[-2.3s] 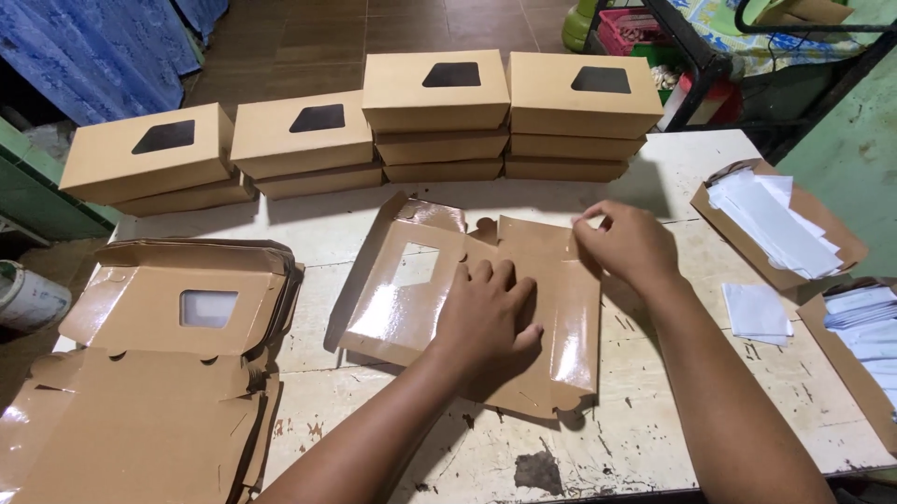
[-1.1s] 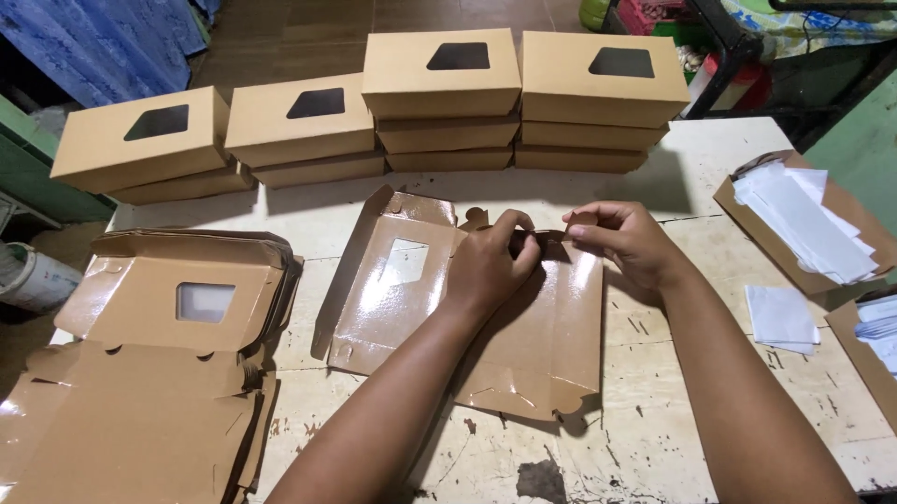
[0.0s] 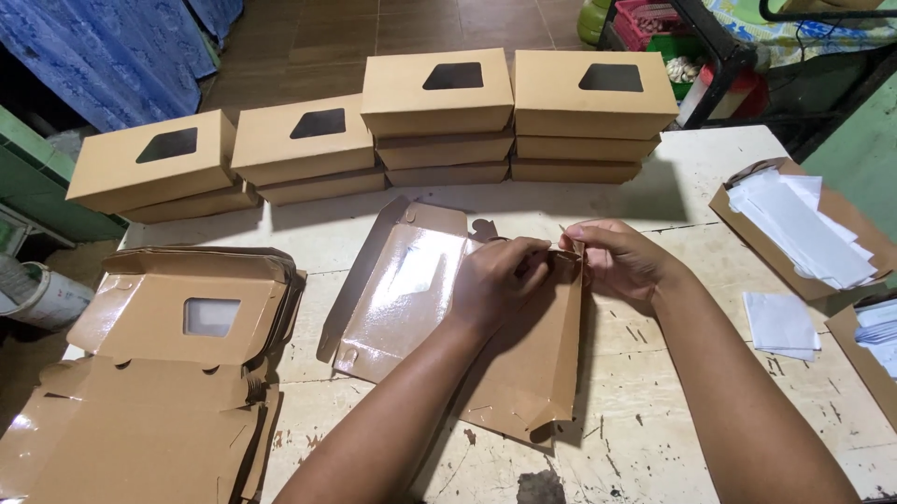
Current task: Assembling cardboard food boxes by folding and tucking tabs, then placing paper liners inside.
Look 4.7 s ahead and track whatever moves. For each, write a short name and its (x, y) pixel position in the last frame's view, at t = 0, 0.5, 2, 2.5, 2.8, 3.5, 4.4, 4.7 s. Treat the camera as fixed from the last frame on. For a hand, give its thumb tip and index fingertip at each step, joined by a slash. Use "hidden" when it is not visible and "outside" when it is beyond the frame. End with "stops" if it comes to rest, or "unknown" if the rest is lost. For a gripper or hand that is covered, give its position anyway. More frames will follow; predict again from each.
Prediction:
left hand: (542, 262)/(546, 247) (551, 276)/(561, 254) (553, 274)/(556, 259) (553, 271)/(556, 257) (551, 273)/(553, 256) (555, 270)/(559, 258) (519, 241)/(523, 227) (533, 251)/(538, 226)
right hand: (569, 233)/(557, 245) (557, 245)/(556, 258) (561, 254)/(547, 268) (565, 256)/(556, 266) (557, 252)/(559, 261) (544, 245)/(561, 264) (543, 233)/(536, 235) (545, 220)/(535, 217)

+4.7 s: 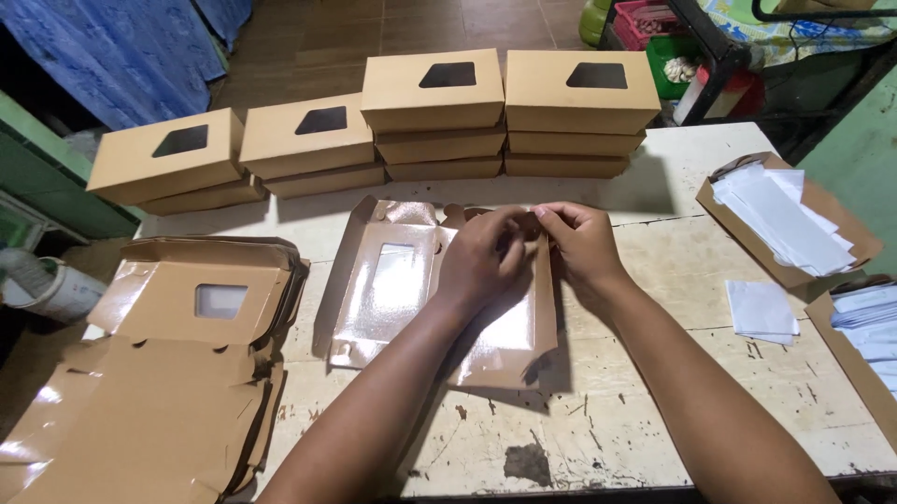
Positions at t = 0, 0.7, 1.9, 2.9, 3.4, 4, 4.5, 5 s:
brown cardboard food box with window: (442, 294) (462, 276) (434, 261) (438, 263) (435, 263) stops
left hand: (521, 239)/(525, 216) (515, 330)/(525, 320) (484, 259)/(492, 261) (487, 267)/(504, 267) (488, 268)/(502, 273) (485, 267)/(496, 273) (491, 273)/(494, 276) (488, 266)/(488, 268)
right hand: (532, 210)/(524, 208) (559, 204)/(550, 181) (549, 250)/(549, 255) (504, 263)/(534, 261) (505, 271)/(511, 249) (496, 267)/(507, 255) (490, 260)/(492, 230) (506, 270)/(484, 225)

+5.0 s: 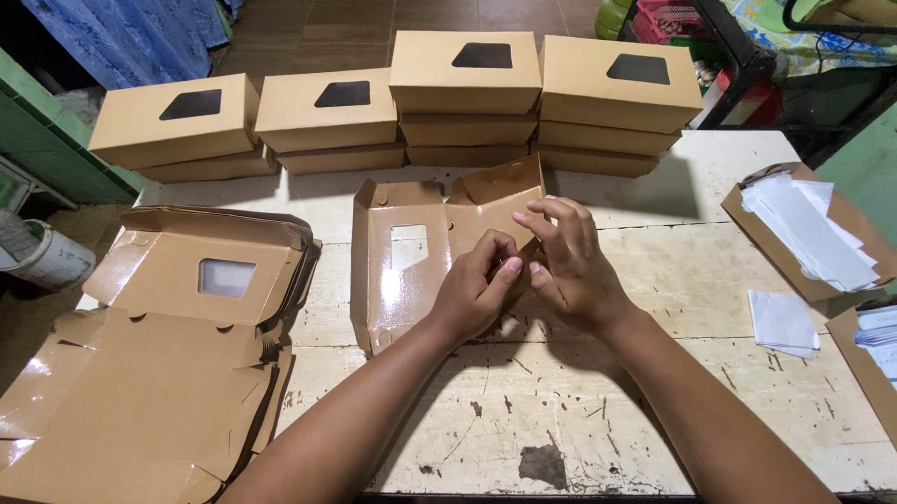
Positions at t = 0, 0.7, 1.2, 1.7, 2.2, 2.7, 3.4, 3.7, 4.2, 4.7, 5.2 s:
brown cardboard food box with window: (454, 252) (457, 252) (456, 254) (449, 247) (451, 180) (443, 167) (536, 196) (562, 205) (583, 254) stops
left hand: (516, 260)/(515, 261) (523, 267)/(522, 262) (521, 265)/(522, 266) (534, 297)/(530, 279) (563, 302)/(562, 296) (417, 234)/(441, 209) (465, 244)/(485, 231) (497, 235)/(497, 198) (507, 253)/(509, 203) (510, 255)/(512, 212) (513, 256)/(511, 204)
right hand: (535, 265)/(515, 216) (538, 275)/(517, 231) (532, 277)/(524, 244) (545, 278)/(550, 274) (567, 273)/(597, 269) (522, 289)/(537, 292) (504, 277)/(502, 263) (511, 262)/(511, 266) (511, 262)/(513, 265) (551, 285)/(552, 285) (517, 271)/(521, 270)

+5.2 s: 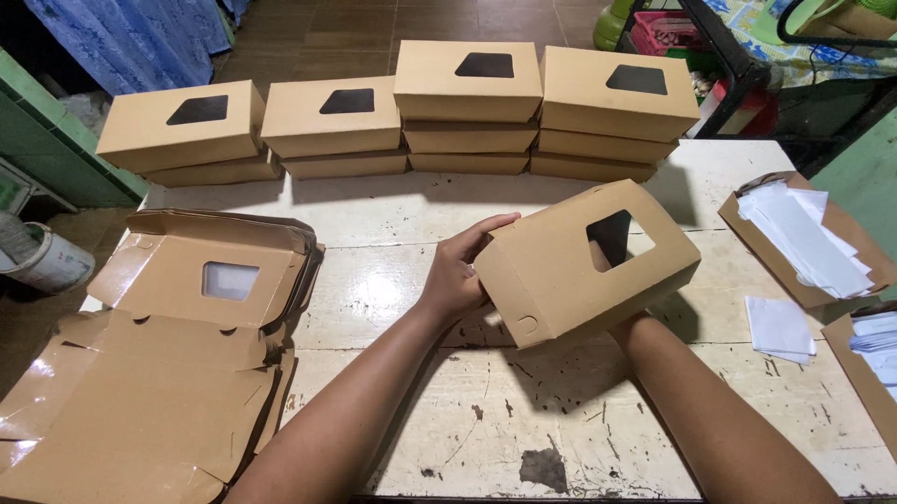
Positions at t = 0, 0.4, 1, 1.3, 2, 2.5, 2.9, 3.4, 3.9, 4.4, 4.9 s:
brown cardboard food box with window: (582, 260) (580, 265) (544, 202) (557, 203) (553, 197) (572, 213) (506, 204) (522, 219) (509, 245) (499, 222) (473, 216)
left hand: (518, 261)/(516, 209) (506, 254)/(508, 223) (479, 230)/(484, 267) (492, 236)/(491, 274) (496, 239)/(489, 273) (505, 239)/(520, 233) (424, 198)/(446, 207) (435, 216)/(463, 231) (442, 218)/(348, 190) (430, 202)/(364, 208) (528, 286)/(521, 259)
right hand: (521, 276)/(524, 275) (504, 269)/(509, 267) (512, 274)/(504, 266) (514, 283)/(518, 284) (514, 279)/(516, 282) (510, 272)/(519, 278) (675, 198)/(632, 214) (593, 215)/(603, 225) (599, 225)/(587, 213) (575, 228)/(559, 216) (535, 260)/(520, 243)

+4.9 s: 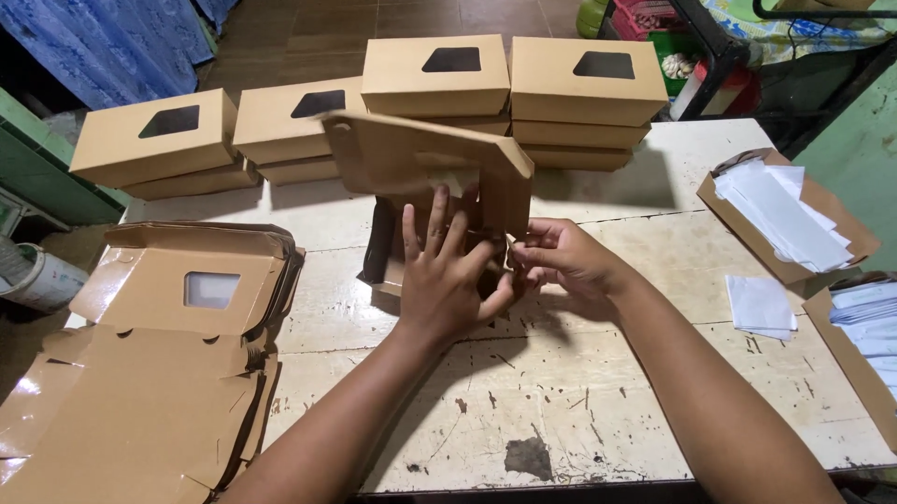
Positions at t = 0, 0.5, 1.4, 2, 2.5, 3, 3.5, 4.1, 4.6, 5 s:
brown cardboard food box with window: (446, 210) (451, 213) (452, 217) (450, 213) (458, 204) (468, 217) (476, 222) (464, 239) (423, 237) (419, 228)
left hand: (503, 277)/(494, 250) (496, 279)/(486, 270) (492, 280)/(489, 271) (496, 278)/(494, 266) (497, 277)/(491, 269) (517, 314)/(504, 300) (519, 309)/(512, 309) (512, 282)/(494, 248) (498, 263)/(475, 257) (484, 253)/(482, 251)
right hand: (509, 250)/(496, 235) (505, 261)/(506, 240) (510, 256)/(519, 241) (516, 260)/(518, 242) (506, 265)/(514, 247) (526, 221)/(533, 229) (505, 247)/(508, 239) (537, 235)/(556, 214) (503, 246)/(505, 237) (509, 240)/(514, 237)

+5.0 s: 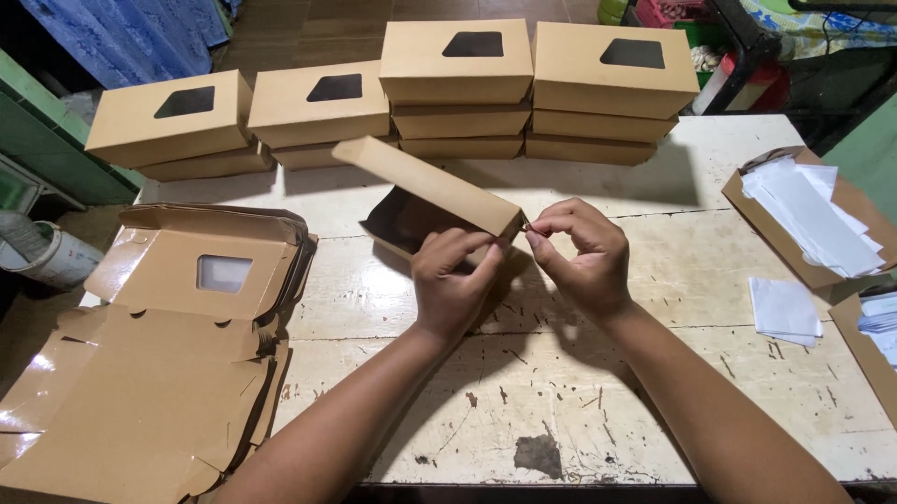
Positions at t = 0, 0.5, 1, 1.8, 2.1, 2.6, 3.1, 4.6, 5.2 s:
brown cardboard food box with window: (435, 217) (436, 220) (433, 233) (506, 220) (514, 215) (574, 216) (571, 213) (576, 213) (556, 207)
left hand: (500, 245)/(498, 242) (502, 249)/(503, 244) (506, 260)/(512, 241) (420, 190)/(413, 183) (434, 206)/(427, 199) (478, 236)/(486, 222) (475, 232)/(480, 225) (505, 244)/(508, 232) (495, 260)/(500, 203)
right hand: (527, 232)/(532, 229) (519, 236)/(527, 233) (514, 242)/(525, 226) (598, 188)/(613, 193) (601, 192)/(611, 184) (526, 237)/(531, 239) (512, 242)/(522, 241) (518, 234)/(518, 237) (516, 235)/(530, 235)

